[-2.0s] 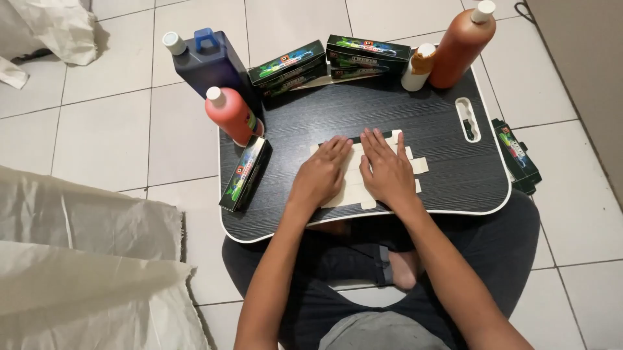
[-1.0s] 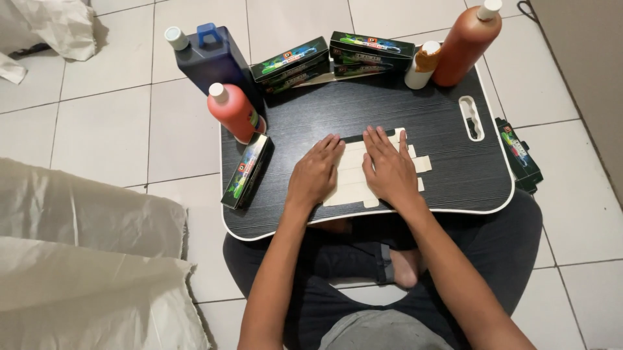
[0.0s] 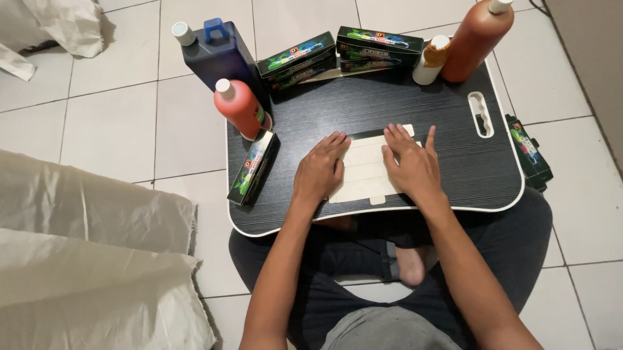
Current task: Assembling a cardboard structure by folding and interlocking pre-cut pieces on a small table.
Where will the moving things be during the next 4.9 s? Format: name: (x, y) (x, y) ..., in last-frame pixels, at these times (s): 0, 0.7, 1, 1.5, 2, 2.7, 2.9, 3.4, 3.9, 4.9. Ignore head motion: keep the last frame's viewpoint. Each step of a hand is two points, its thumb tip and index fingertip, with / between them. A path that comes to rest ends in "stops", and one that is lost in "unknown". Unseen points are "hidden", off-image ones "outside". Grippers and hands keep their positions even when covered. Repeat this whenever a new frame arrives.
left hand: (337, 158)/(348, 141) (337, 158)/(348, 140) (337, 158)/(348, 141) (365, 156)/(368, 135) (331, 162)/(340, 144) (338, 142)/(339, 134) (335, 142)/(332, 136) (343, 152)/(337, 141) (347, 168)/(343, 165) (347, 159)/(344, 158)
right hand: (385, 148)/(385, 133) (370, 149)/(370, 131) (382, 148)/(384, 128) (382, 149)/(383, 129) (382, 149)/(383, 130) (382, 148)/(384, 129) (382, 148)/(384, 129) (395, 147)/(390, 126) (388, 168)/(388, 152) (381, 164)/(381, 148)

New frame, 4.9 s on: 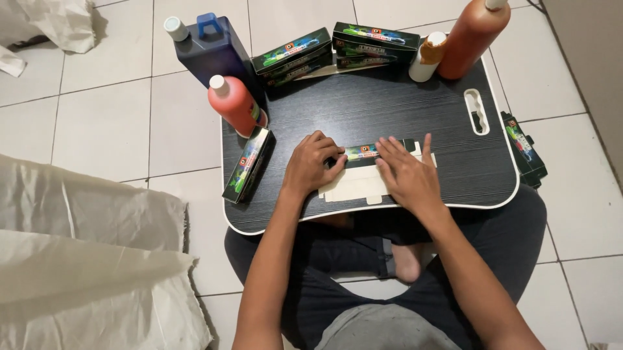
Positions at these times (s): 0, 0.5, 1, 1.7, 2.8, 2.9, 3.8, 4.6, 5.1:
right hand: (378, 161)/(377, 145) (369, 163)/(373, 140) (365, 163)/(364, 146) (363, 166)/(366, 147) (357, 166)/(360, 145) (349, 168)/(352, 147) (388, 157)/(390, 142) (372, 164)/(370, 148) (388, 159)/(393, 142)

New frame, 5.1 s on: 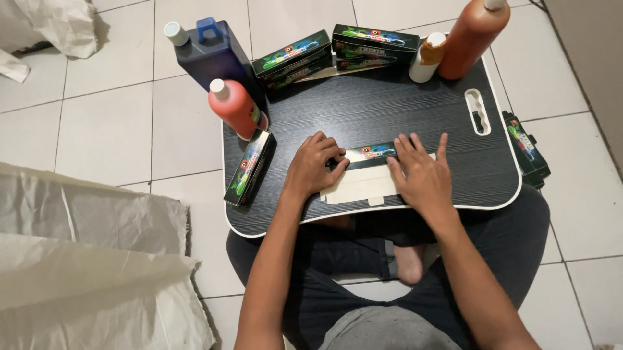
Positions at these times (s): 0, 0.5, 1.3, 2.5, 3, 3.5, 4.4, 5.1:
right hand: (389, 160)/(393, 143) (364, 168)/(363, 150) (388, 163)/(393, 143) (354, 174)/(358, 149) (379, 166)/(378, 150) (393, 162)/(396, 146) (400, 160)/(401, 146) (356, 171)/(357, 150)

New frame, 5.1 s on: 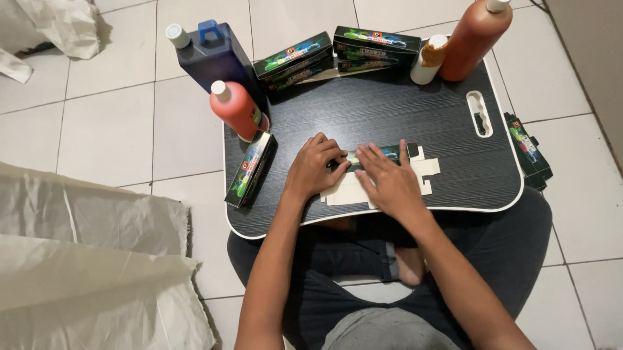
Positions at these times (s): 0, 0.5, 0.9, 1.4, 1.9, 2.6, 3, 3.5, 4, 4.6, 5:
right hand: (357, 173)/(358, 152) (402, 159)/(402, 145) (358, 173)/(360, 154) (384, 166)/(383, 150) (386, 165)/(388, 145) (381, 168)/(380, 150) (397, 165)/(396, 150) (358, 175)/(360, 150) (393, 167)/(391, 151) (396, 164)/(397, 148) (357, 176)/(357, 152)

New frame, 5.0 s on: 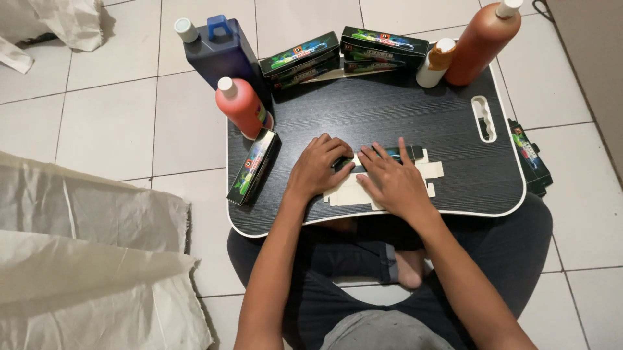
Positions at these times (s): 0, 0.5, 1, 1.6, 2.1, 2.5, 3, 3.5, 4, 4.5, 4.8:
flat cardboard box blank: (371, 178) (373, 177) (373, 177) (373, 178) (374, 178) (375, 178) (372, 175) (370, 170) (377, 174) (387, 179) (388, 180)
left hand: (350, 165)/(348, 157) (351, 166)/(350, 157) (351, 166)/(349, 158) (351, 164)/(351, 155) (350, 164)/(350, 156) (354, 172)/(353, 156) (350, 153)/(349, 146) (341, 154)/(348, 139) (341, 156)/(344, 144) (349, 170)/(356, 148) (350, 170)/(354, 147)
right hand: (360, 177)/(361, 153) (398, 170)/(396, 154) (372, 171)/(375, 151) (378, 171)/(380, 151) (400, 168)/(405, 150) (404, 167)/(418, 145) (409, 151)/(419, 127) (392, 127)/(397, 103) (374, 146)/(377, 115) (364, 154)/(365, 122) (362, 155)/(363, 136)

